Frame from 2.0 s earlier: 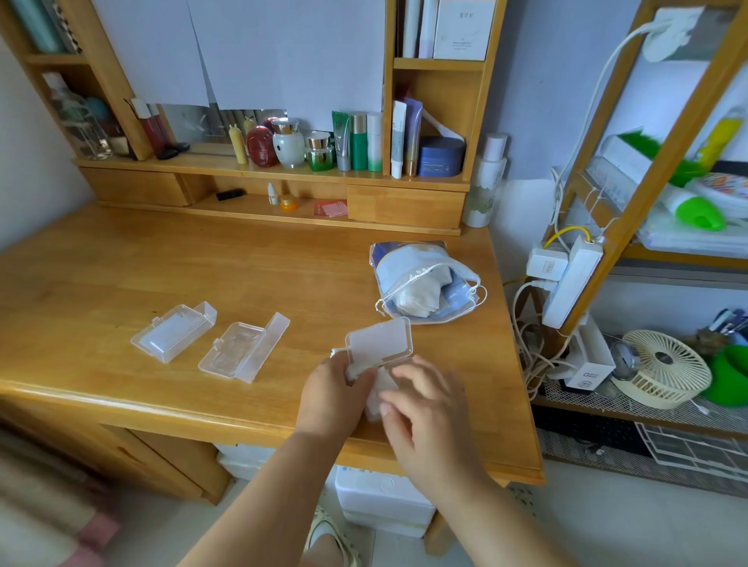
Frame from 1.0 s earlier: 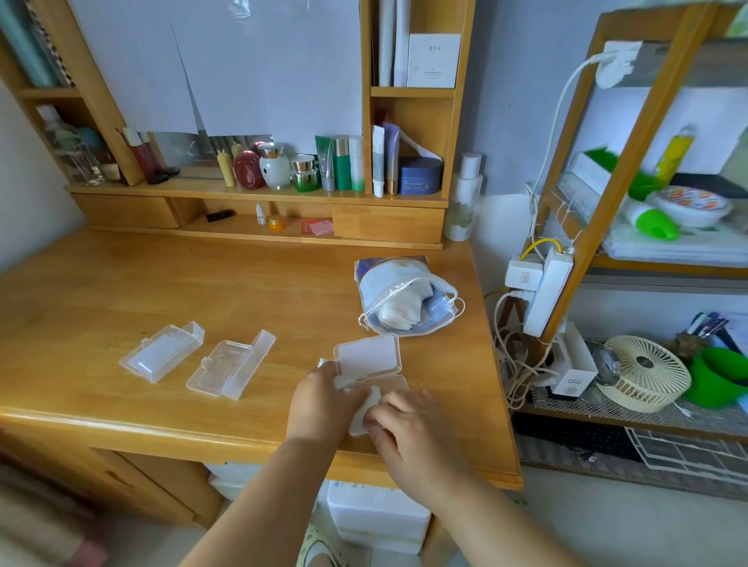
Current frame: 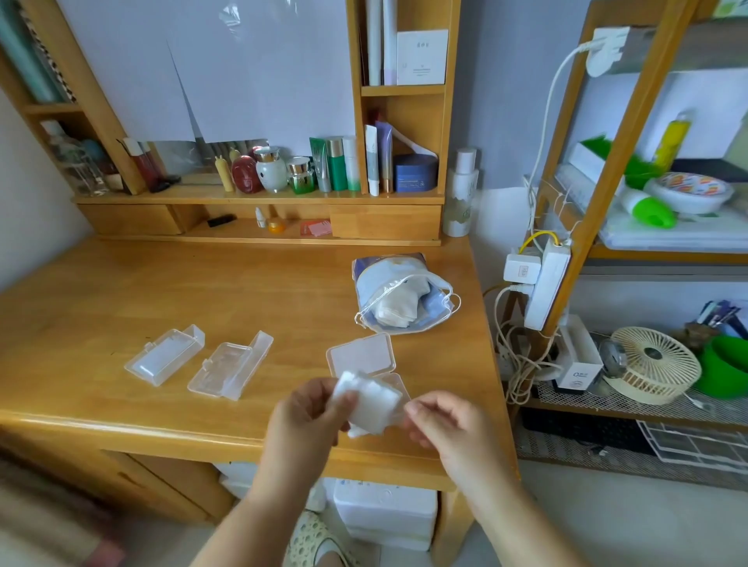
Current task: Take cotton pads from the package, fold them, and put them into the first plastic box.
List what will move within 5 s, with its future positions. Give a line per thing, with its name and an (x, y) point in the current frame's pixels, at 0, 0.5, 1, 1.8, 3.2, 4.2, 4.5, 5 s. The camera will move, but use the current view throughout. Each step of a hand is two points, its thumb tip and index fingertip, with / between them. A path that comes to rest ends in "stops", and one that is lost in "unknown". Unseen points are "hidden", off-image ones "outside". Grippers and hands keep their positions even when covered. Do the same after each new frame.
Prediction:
white cotton pads: (368, 403) (388, 392) (390, 398) (382, 400) (385, 399) (382, 400) stops
left hand: (349, 394)/(353, 400) (379, 378)/(379, 368) (372, 396)/(381, 392) (365, 403)/(372, 394) (373, 446)/(368, 432) (379, 429)/(385, 399) (376, 427)/(378, 404) (373, 434)/(377, 402)
right hand: (407, 409)/(403, 411) (400, 403)/(397, 376) (398, 418)/(403, 425) (386, 421)/(392, 412) (388, 413)/(387, 394) (394, 405)/(376, 394) (376, 422)/(372, 390) (376, 424)/(372, 401)

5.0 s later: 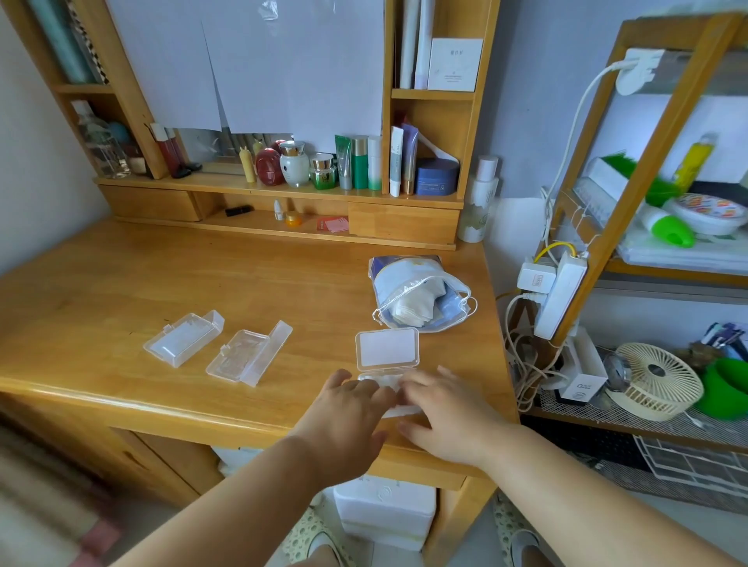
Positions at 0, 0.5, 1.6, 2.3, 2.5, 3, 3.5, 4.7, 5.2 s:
clear plastic box with hinged lid: (388, 368) (390, 366) (387, 369) (380, 370) (380, 372) (378, 369) (378, 367) (374, 369) (357, 361)
white cotton pads: (394, 394) (395, 394) (393, 394) (384, 397) (382, 396) (380, 386) (380, 392) (383, 390) (363, 380)
left hand: (389, 427)/(393, 397) (376, 432)/(395, 407) (358, 438)/(364, 415) (356, 441)/(364, 425) (346, 442)/(365, 432) (355, 432)/(377, 429) (350, 435)/(367, 434) (358, 430)/(371, 411) (343, 400)/(341, 411)
right hand: (392, 417)/(388, 396) (402, 406)/(396, 417) (418, 407)/(420, 418) (389, 425)/(383, 403) (383, 424)/(381, 399) (382, 420)/(374, 397) (377, 412)/(374, 378) (399, 420)/(392, 403) (395, 400)/(382, 395)

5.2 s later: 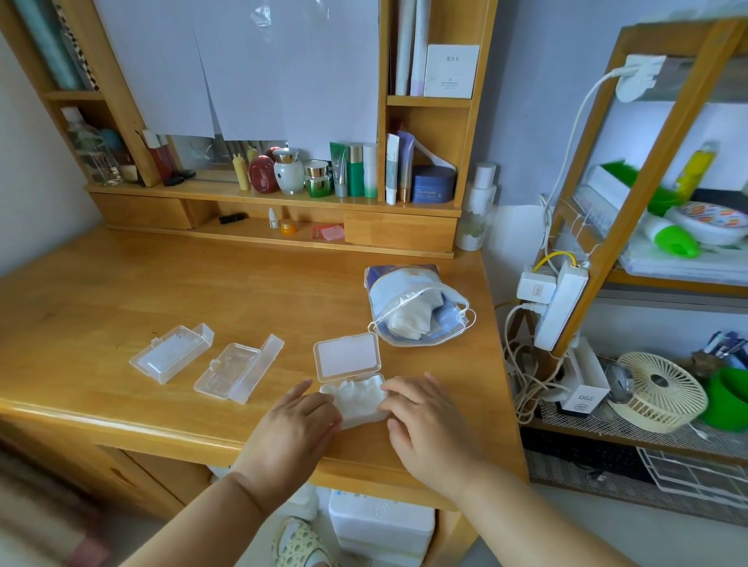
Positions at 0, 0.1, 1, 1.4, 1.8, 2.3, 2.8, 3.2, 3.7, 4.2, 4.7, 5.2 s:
white cotton pads: hidden hidden hidden (418, 313) (439, 353) (407, 406) (409, 426) (399, 428) (406, 443) (406, 446) (400, 442) (423, 395)
left hand: (336, 420)/(334, 431) (335, 419)/(338, 422) (351, 401)/(351, 402) (350, 401)/(350, 402) (353, 396)/(352, 384) (395, 411)/(387, 440) (403, 416)/(409, 417) (395, 426)/(390, 403) (386, 437)/(385, 434) (392, 432)/(396, 433) (384, 422)/(366, 402) (341, 405)/(326, 398)
right hand: (391, 419)/(377, 414) (389, 410)/(377, 394) (400, 331)/(408, 311) (426, 319)/(422, 312) (443, 346)/(434, 337) (415, 405)/(409, 417) (399, 409)/(392, 399) (405, 402)/(384, 407) (403, 410)/(389, 422) (409, 402)/(388, 411) (394, 419)/(386, 420) (422, 389)/(413, 407)

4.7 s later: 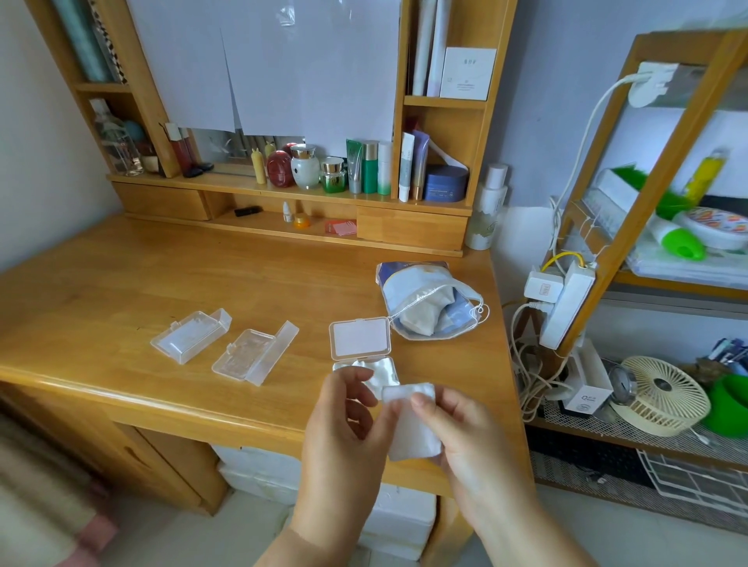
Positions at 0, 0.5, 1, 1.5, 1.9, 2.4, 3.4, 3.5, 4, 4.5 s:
clear plastic box with hinged lid: (362, 358) (362, 358) (379, 372) (379, 367) stops
white cotton pads: (411, 421) (432, 381) (407, 368) (381, 378) (379, 386) (375, 383) (384, 393) (387, 392) (390, 392) (391, 384)
left hand: (397, 402)/(381, 381) (355, 387)/(341, 380) (375, 401)/(367, 384) (380, 414)/(368, 381) (381, 415)/(360, 373) (374, 409)/(374, 408) (375, 407)/(371, 414) (378, 405)/(370, 411) (363, 416)/(378, 408) (381, 421)/(372, 409)
right hand: (406, 399)/(399, 401) (432, 376)/(423, 392) (419, 358)/(418, 337) (386, 377)/(376, 380) (382, 386)/(370, 388) (376, 387)/(370, 390) (382, 390)/(376, 387) (383, 388)/(375, 386) (385, 387)/(373, 377) (389, 386)/(386, 371)

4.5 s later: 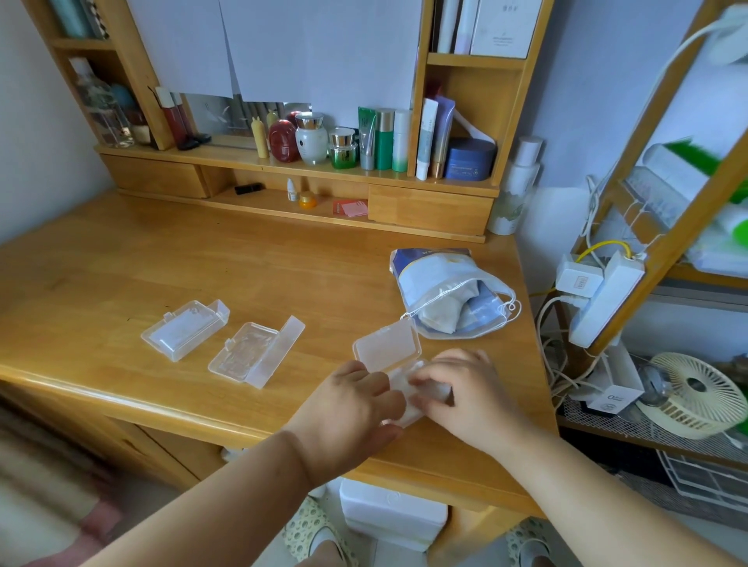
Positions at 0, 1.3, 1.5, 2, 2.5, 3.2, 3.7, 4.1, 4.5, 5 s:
clear plastic box with hinged lid: (396, 368) (393, 370) (395, 374) (392, 373) (388, 371) (388, 375) (384, 373) (387, 378) (382, 375) (377, 365)
white cotton pads: (410, 392) (415, 397) (411, 400) (407, 399) (401, 386) (401, 402) (400, 397) (403, 411) (416, 401) (407, 395)
left hand: (399, 434)/(389, 420) (402, 412)/(414, 396) (387, 407)/(392, 395) (396, 435)/(392, 435) (391, 430)/(391, 437) (395, 436)/(380, 437) (383, 444)/(392, 434) (381, 438)/(381, 425) (403, 438)/(402, 407) (382, 411)/(395, 381)
right hand: (407, 393)/(404, 376) (418, 403)/(422, 412) (417, 406)/(421, 405) (418, 405)/(426, 415) (409, 414)/(383, 398) (408, 413)/(404, 413) (405, 429)/(398, 416) (412, 434)/(405, 401) (427, 428)/(422, 416) (464, 371)/(456, 350)

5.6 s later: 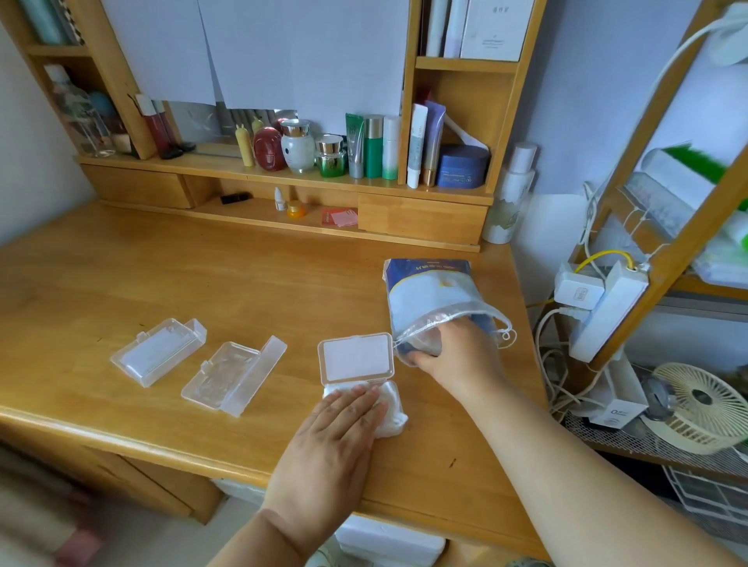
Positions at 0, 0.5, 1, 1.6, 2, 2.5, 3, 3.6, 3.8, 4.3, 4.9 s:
white cotton pads: (386, 410) (386, 416) (373, 459) stops
white cotton pads: hidden (470, 359) (434, 449) (358, 398) (376, 393) (378, 387) (368, 389) (371, 386) (386, 376) (419, 409) (420, 429)
left hand: (366, 436)/(383, 407) (377, 432)/(386, 396) (428, 439)/(429, 454) (337, 399)/(344, 402) (367, 382)/(351, 360) (369, 388)/(353, 360) (352, 382)/(351, 354) (360, 371)/(348, 355) (376, 364)/(365, 347) (397, 394)/(405, 395) (387, 397)/(421, 428)
right hand: (410, 346)/(428, 323) (477, 365)/(466, 359) (445, 446)/(420, 425) (432, 413)/(425, 428) (405, 421)/(402, 425) (408, 426)/(411, 424) (410, 418)/(404, 413) (402, 415)/(398, 410) (416, 354)/(404, 356) (420, 370)/(378, 381) (432, 391)/(398, 388)

